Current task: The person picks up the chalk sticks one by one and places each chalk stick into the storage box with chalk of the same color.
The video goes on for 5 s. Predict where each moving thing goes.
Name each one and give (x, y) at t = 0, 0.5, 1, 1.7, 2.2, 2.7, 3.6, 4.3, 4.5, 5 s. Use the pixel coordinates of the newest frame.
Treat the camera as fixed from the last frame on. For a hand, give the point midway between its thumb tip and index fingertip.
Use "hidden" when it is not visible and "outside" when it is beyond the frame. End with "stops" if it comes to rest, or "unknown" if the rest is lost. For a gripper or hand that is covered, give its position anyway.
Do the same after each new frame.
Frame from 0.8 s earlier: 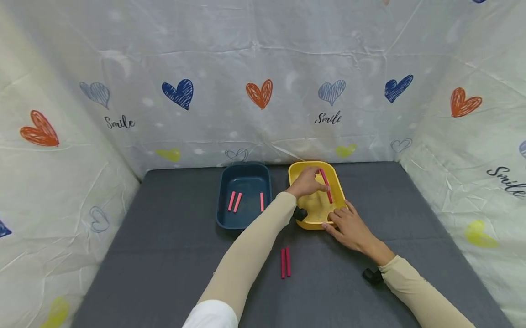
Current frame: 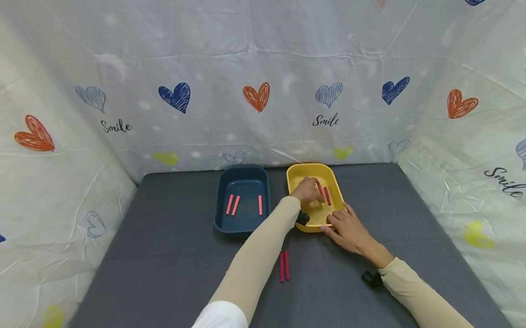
left hand: (304, 189) (305, 188) (305, 185) (308, 188) (298, 200) (284, 213) (264, 250) (267, 260) stops

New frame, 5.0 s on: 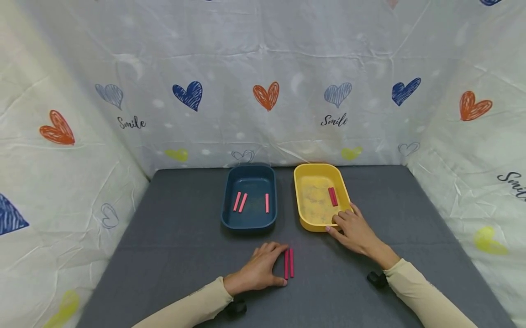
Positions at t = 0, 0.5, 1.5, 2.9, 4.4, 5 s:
dark pink chalk stick: (287, 263) (287, 263) (286, 265) (293, 234) (316, 183) (323, 179)
left hand: (272, 261) (272, 262) (272, 262) (279, 232) (300, 183) (307, 179)

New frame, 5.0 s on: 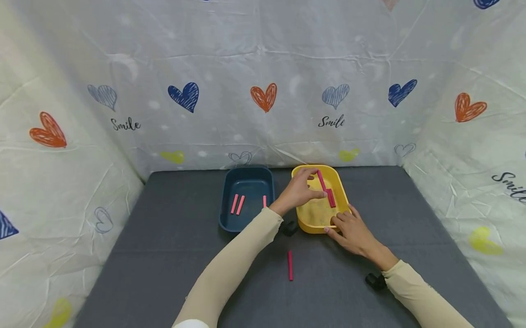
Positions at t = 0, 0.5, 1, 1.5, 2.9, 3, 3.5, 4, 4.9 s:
dark pink chalk stick: (321, 180) (326, 178) (329, 183) (325, 189) (326, 199) stops
left hand: (305, 181) (310, 178) (312, 182) (309, 189) (309, 186) (310, 185) (312, 185) (315, 193) (298, 210)

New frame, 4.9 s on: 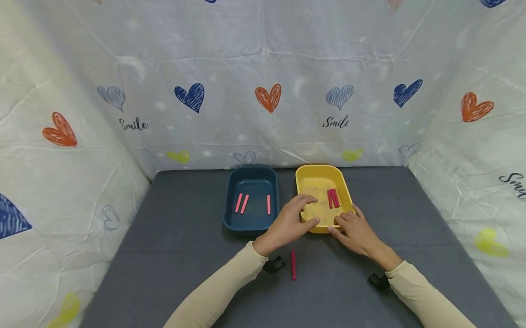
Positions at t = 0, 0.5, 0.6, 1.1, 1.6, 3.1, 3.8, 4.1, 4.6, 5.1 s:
dark pink chalk stick: (293, 265) (293, 265) (293, 265) (293, 265) (293, 265) (293, 264) (293, 257) (292, 249) (290, 232) (292, 218)
left hand: (302, 209) (292, 219) (291, 222) (284, 235) (281, 246) (279, 262) (278, 255) (278, 247) (275, 231) (277, 217)

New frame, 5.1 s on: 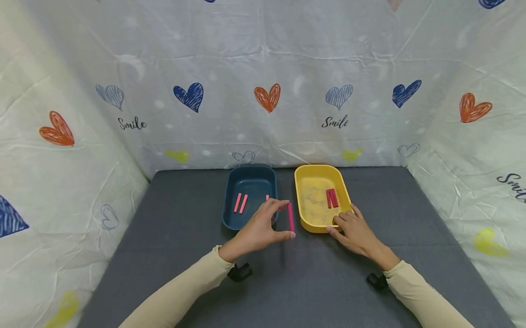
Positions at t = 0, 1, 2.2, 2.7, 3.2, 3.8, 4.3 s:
dark pink chalk stick: (291, 218) (312, 193) (324, 183) (326, 182) (324, 185) (324, 191) (323, 200)
left hand: (277, 217) (296, 193) (307, 182) (311, 182) (309, 185) (308, 192) (309, 190)

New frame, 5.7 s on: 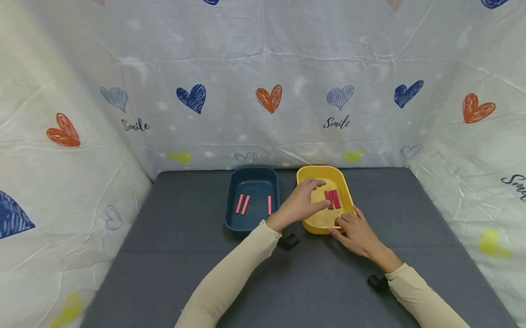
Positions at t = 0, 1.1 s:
left hand: (310, 193) (277, 209)

